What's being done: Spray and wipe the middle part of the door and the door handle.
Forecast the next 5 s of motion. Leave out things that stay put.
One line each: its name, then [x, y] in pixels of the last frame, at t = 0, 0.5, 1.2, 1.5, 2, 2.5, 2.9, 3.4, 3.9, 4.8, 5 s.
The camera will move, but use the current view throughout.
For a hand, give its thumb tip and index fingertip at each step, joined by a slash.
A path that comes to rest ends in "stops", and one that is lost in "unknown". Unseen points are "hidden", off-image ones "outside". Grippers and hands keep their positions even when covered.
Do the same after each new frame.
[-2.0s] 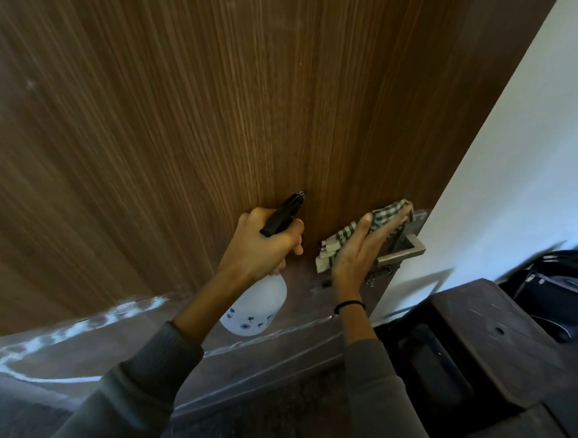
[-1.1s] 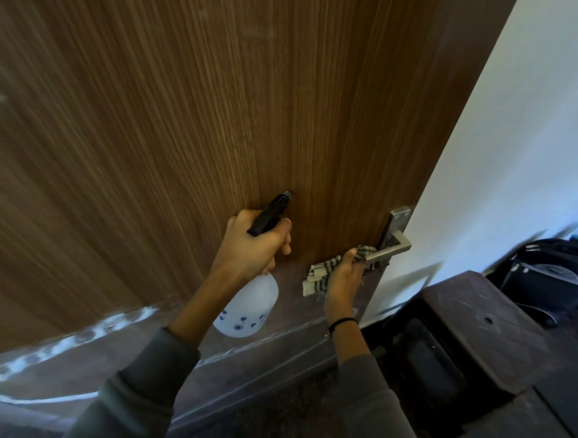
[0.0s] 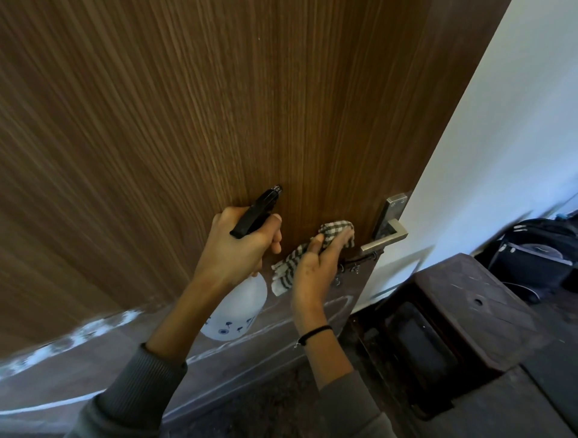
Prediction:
white spray bottle with black trigger: [238, 285] [238, 288] [299, 295] [286, 285] [275, 271] [271, 275] [264, 294] [173, 347] outside outside outside
checkered cleaning cloth: [305, 252] [319, 269] [374, 252] [382, 225] [355, 215] [334, 257] [309, 263] [268, 276] [222, 309] [175, 353] [170, 339]
left hand: [276, 216]/[278, 241] [280, 218]/[279, 241] [351, 237]/[344, 259] [334, 223]/[330, 244] [320, 208]/[317, 232] [316, 212]/[313, 236] [304, 224]/[304, 250] [207, 258]/[209, 288] [120, 340]/[118, 381] [75, 427]/outside [105, 395]/[109, 430]
right hand: [319, 238]/[351, 229] [337, 251]/[355, 242] [394, 230]/[398, 218] [401, 202]/[419, 185] [359, 203]/[392, 190] [344, 242]/[367, 233] [317, 251]/[343, 249] [281, 258]/[316, 252] [228, 288]/[262, 265] [187, 341]/[191, 311] [173, 342]/[185, 312]

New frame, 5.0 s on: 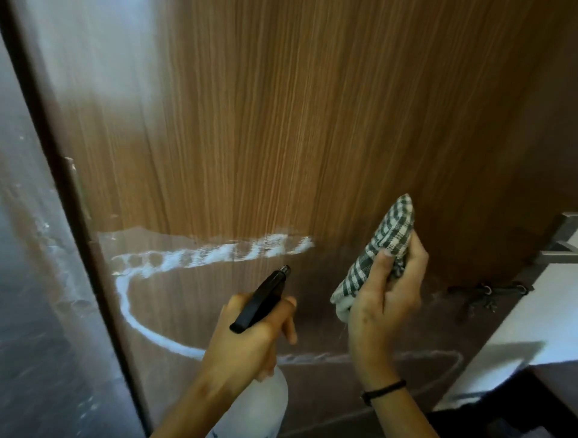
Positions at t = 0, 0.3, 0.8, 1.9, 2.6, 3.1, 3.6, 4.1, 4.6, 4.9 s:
white spray bottle with black trigger: [253, 384] [252, 367] [234, 387] [209, 385] [160, 394] [147, 419] [158, 415] [178, 432] [179, 415] [175, 423]
checkered cleaning cloth: [377, 253] [356, 267] [259, 258] [302, 258] [205, 182] [162, 282] [176, 219] [202, 291] [201, 239] [181, 269]
left hand: [293, 297]/[290, 337] [287, 291]/[278, 312] [268, 320]/[259, 347] [209, 323]/[205, 358] [160, 327]/[166, 358] [144, 348]/[152, 376] [165, 342]/[168, 378] [191, 356]/[196, 391] [191, 343]/[194, 376] [191, 344]/[200, 381]
right hand: [387, 252]/[404, 226] [358, 262]/[377, 242] [235, 282]/[224, 249] [276, 262]/[261, 236] [161, 203]/[138, 158] [154, 320]/[147, 305] [144, 249]/[111, 215] [196, 326]/[184, 310] [176, 272]/[142, 245] [163, 312]/[142, 282]

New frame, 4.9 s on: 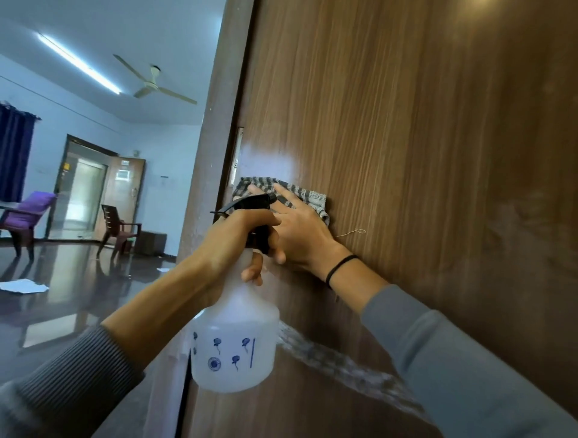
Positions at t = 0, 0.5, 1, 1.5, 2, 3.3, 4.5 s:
white spray bottle with black trigger: [237, 304] [259, 284] [249, 276] [271, 282] [289, 308] [413, 299] [433, 311]
checkered cleaning cloth: [282, 199] [344, 147] [279, 141] [405, 122] [365, 217] [494, 211] outside
left hand: [278, 218]/[276, 246] [299, 205]/[297, 231] [285, 199]/[283, 224] [303, 209]/[299, 234] [327, 226]/[324, 253] [467, 224]/[472, 249] [483, 241]/[487, 258]
right hand: [257, 231]/[249, 210] [311, 156]/[306, 127] [255, 171]/[240, 139] [367, 125]/[377, 91] [330, 239]/[321, 206] [450, 230]/[442, 192] outside/[568, 319]

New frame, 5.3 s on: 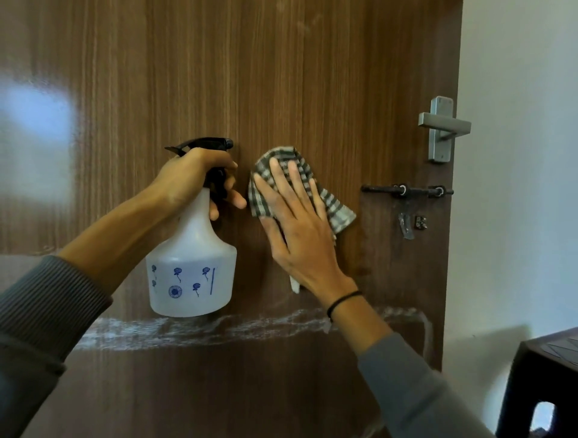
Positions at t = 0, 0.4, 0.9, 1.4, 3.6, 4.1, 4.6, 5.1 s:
white spray bottle with black trigger: [193, 239] [192, 240] [195, 243] [192, 245] outside outside outside outside
checkered cleaning cloth: [296, 199] [324, 216] [355, 235] [337, 213] [22, 206] outside outside outside
left hand: [236, 162]/[233, 186] [233, 165]/[234, 182] [235, 163]/[234, 181] [235, 166]/[237, 180] outside outside outside outside

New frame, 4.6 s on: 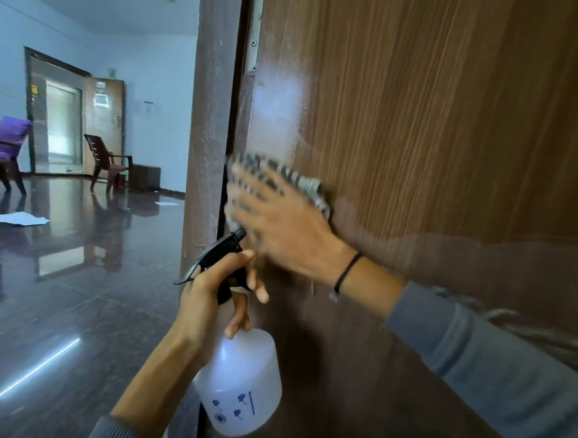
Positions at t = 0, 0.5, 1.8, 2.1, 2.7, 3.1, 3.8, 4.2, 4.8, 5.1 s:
white spray bottle with black trigger: [236, 347] [254, 350] [299, 376] [306, 357] [300, 357] [311, 372] [346, 412] [393, 433] [395, 398] [402, 398]
checkered cleaning cloth: [278, 190] [318, 179] [331, 231] [467, 202] [446, 200] [378, 310] [461, 385] [543, 428] [541, 250] outside
left hand: [249, 253]/[252, 287] [271, 259]/[273, 296] [328, 291]/[324, 329] [323, 278]/[323, 314] [314, 276]/[316, 313] [334, 290]/[330, 324] [387, 329]/[380, 361] [444, 358]/[439, 394] [430, 326]/[426, 359] [447, 337]/[435, 366]
right hand: [250, 229]/[233, 214] [283, 203]/[266, 160] [290, 258]/[293, 216] [433, 198]/[450, 152] [410, 198]/[423, 153] [347, 328]/[337, 291] [450, 397]/[433, 353] [537, 427]/[562, 374] [502, 245]/[509, 203] [540, 261]/outside

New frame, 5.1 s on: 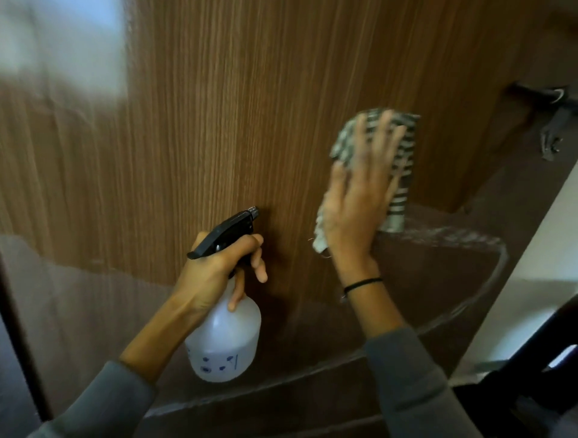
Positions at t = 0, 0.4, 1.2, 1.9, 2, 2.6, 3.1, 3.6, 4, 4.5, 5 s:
white spray bottle with black trigger: [224, 307] [221, 320] [271, 318] [303, 343] [321, 336] [339, 275] [336, 247] [335, 252] [334, 251] [338, 257] [444, 234]
checkered cleaning cloth: [368, 173] [350, 243] [380, 294] [399, 301] [407, 299] [415, 228] [468, 243] [440, 235] [438, 232] [469, 222] [497, 224]
left hand: [264, 240]/[257, 269] [259, 247]/[251, 280] [309, 246]/[304, 276] [350, 275]/[345, 305] [370, 269]/[365, 299] [407, 197]/[397, 222] [391, 182]/[386, 205] [387, 183]/[383, 208] [391, 180]/[386, 205] [398, 186]/[390, 202] [522, 177]/[507, 193]
right hand: [343, 158]/[369, 120] [326, 245]/[332, 208] [374, 295]/[385, 258] [399, 304]/[408, 262] [410, 296]/[426, 256] [382, 225]/[405, 185] [469, 226]/[501, 208] [423, 227]/[449, 193] [416, 226]/[443, 189] [472, 203]/[497, 166] [497, 218]/[529, 185]

